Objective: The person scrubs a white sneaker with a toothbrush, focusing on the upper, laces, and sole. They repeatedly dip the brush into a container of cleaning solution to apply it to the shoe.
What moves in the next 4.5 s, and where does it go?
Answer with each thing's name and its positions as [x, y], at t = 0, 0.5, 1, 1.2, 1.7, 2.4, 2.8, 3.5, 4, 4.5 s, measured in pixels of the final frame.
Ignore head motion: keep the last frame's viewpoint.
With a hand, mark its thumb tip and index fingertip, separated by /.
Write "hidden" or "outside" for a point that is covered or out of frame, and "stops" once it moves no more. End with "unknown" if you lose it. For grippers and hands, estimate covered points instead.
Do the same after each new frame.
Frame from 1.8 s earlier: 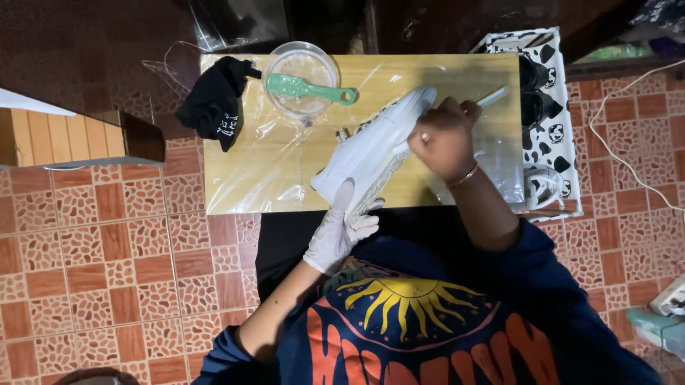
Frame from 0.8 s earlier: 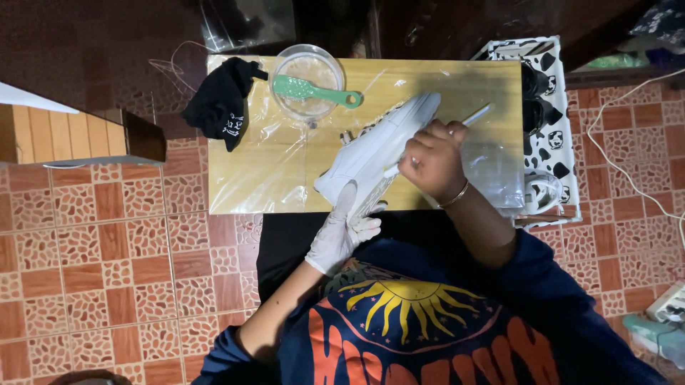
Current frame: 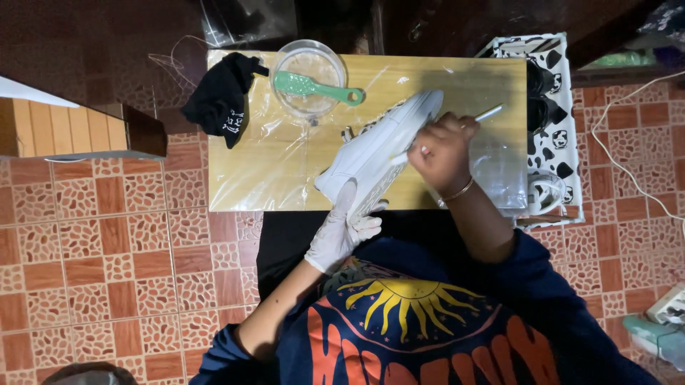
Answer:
white and yellow toothbrush: [446, 134] [447, 133] [443, 136] [456, 124] [435, 143] [447, 130] [440, 141] [435, 141] [434, 140] [442, 132]

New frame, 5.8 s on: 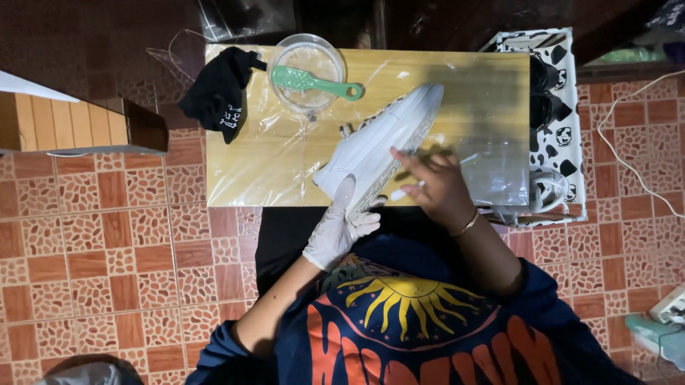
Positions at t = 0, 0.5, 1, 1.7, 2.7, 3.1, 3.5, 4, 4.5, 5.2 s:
white sneaker: [377, 144] [377, 146] [377, 141] [382, 152] [379, 149] [379, 120] stops
white and yellow toothbrush: [433, 182] [449, 169] [472, 162] [478, 143] [441, 102] [397, 181] [398, 178] [457, 144] [402, 172] [406, 173]
left hand: [345, 184]/[366, 188] [348, 183]/[366, 186] [363, 184]/[356, 178] [359, 189]/[331, 142] [365, 192]/[363, 139] [366, 173]/[332, 133] [360, 176]/[348, 152] [360, 178]/[324, 136] [360, 179]/[326, 134] [359, 181]/[348, 144]
right hand: [401, 192]/[393, 154] [415, 173]/[414, 140] [463, 162]/[456, 152] [470, 141]/[475, 133] [445, 110]/[442, 92] [403, 193]/[394, 169] [405, 188]/[395, 167] [445, 159]/[444, 130] [401, 184]/[399, 156] [407, 182]/[402, 156]

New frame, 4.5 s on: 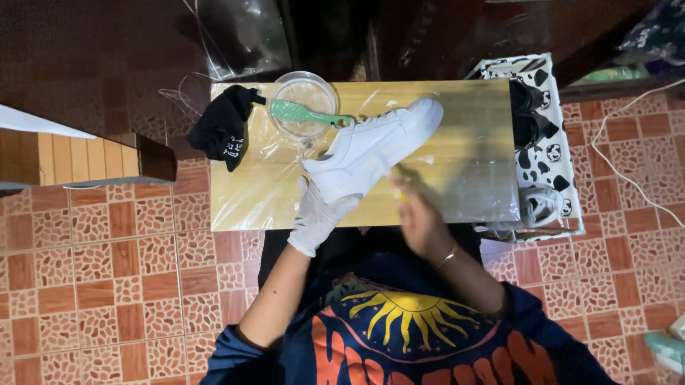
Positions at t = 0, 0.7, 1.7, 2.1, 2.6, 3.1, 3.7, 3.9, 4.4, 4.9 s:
white sneaker: [375, 147] [376, 150] [376, 150] [377, 150] [380, 163] [396, 178] stops
white and yellow toothbrush: [399, 192] [404, 193] [408, 189] [397, 204] [445, 173] [398, 212] [462, 150] [416, 194] [425, 180] [374, 236]
left hand: [360, 201]/[327, 162] [360, 203]/[348, 170] [354, 200]/[348, 175] [355, 204]/[351, 180] [370, 209]/[343, 163] [366, 210]/[345, 173] [360, 216]/[362, 195] [371, 211]/[346, 180] [368, 210]/[341, 179] [329, 191]/[340, 174]
right hand: [399, 203]/[395, 178] [405, 202]/[398, 178] [415, 198]/[405, 178] [405, 210]/[395, 188] [449, 183]/[445, 158] [409, 216]/[393, 196] [459, 164]/[455, 138] [427, 197]/[416, 173] [426, 194]/[418, 168] [388, 237]/[371, 217]

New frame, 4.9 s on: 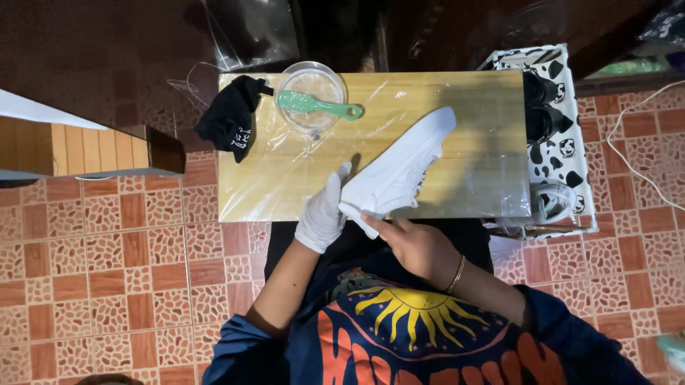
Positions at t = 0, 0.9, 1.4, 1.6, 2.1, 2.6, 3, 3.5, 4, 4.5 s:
white sneaker: [398, 171] [388, 158] [388, 150] [394, 152] [394, 138] [399, 127] [402, 126] [383, 125] stops
white and yellow toothbrush: [378, 226] [436, 150] [467, 144] [469, 127] [454, 139] [417, 190] [418, 179] [389, 167] [380, 176] [385, 160]
left hand: [333, 179]/[344, 162] [350, 199]/[330, 153] [358, 194]/[336, 151] [358, 197]/[349, 152] [377, 191]/[356, 128] [370, 177]/[348, 127] [357, 163]/[352, 132] [312, 136]/[346, 113] [327, 128]/[352, 112] [324, 125]/[352, 113]
right hand: [391, 227]/[375, 207] [438, 158]/[434, 128] [468, 149]/[468, 123] [471, 137]/[473, 108] [450, 144]/[452, 113] [415, 199]/[406, 176] [420, 182]/[415, 174] [387, 172]/[400, 173] [380, 177]/[392, 178] [384, 168]/[398, 170]

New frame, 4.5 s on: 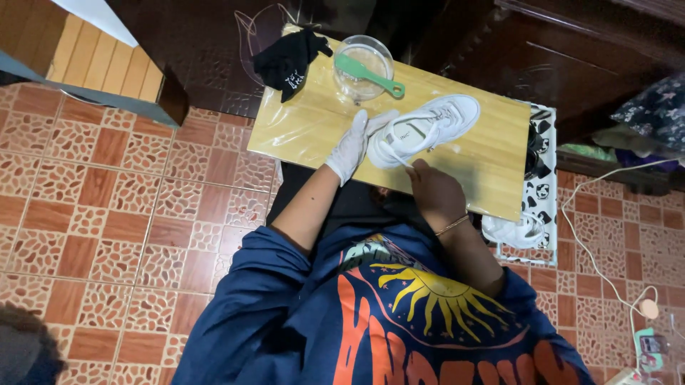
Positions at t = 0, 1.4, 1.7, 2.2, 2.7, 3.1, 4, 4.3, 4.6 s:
white sneaker: [423, 129] [431, 132] [430, 131] [434, 130] [435, 132] [435, 131] [426, 144] stops
white and yellow toothbrush: [409, 167] [414, 186] [415, 179] [413, 183] [417, 178] [411, 184] [421, 176] [414, 182] [410, 183]
left hand: [373, 112]/[397, 113] [395, 149]/[394, 119] [395, 149]/[395, 119] [397, 152]/[397, 122] [396, 150]/[396, 121] [405, 163]/[397, 119] [404, 138]/[394, 111] [410, 134]/[398, 110] [407, 134]/[395, 113]
right hand: [408, 172]/[416, 180] [414, 184]/[421, 183] [418, 181]/[423, 177] [416, 182]/[422, 184] [418, 179]/[425, 181] [411, 187]/[416, 189] [422, 177]/[433, 183] [414, 177]/[423, 184] [412, 180]/[418, 186]

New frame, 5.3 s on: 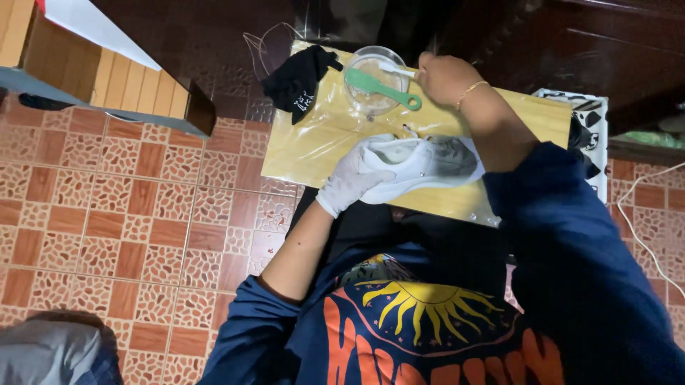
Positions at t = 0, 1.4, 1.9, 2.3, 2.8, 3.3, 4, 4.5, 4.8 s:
white sneaker: [417, 167] [416, 151] [419, 146] [420, 146] [414, 152] [413, 147] [420, 157] [412, 162] [414, 157]
white and yellow toothbrush: [415, 75] [432, 188] [404, 204] [408, 204] [448, 191] [475, 177] [500, 174] [490, 178] [503, 168]
left hand: [389, 181]/[387, 141] [386, 146]/[370, 129] [389, 142]/[375, 127] [387, 140]/[371, 125] [381, 146]/[367, 131] [371, 142]/[363, 130] [394, 164]/[378, 141] [380, 164]/[364, 139] [377, 158]/[362, 135]
right hand: [422, 76]/[429, 77] [426, 195]/[424, 196] [410, 201]/[410, 203] [412, 203]/[411, 209] [441, 192]/[441, 198] [470, 183]/[466, 188] [497, 176]/[486, 188] [493, 177]/[479, 189] [501, 174]/[490, 183]

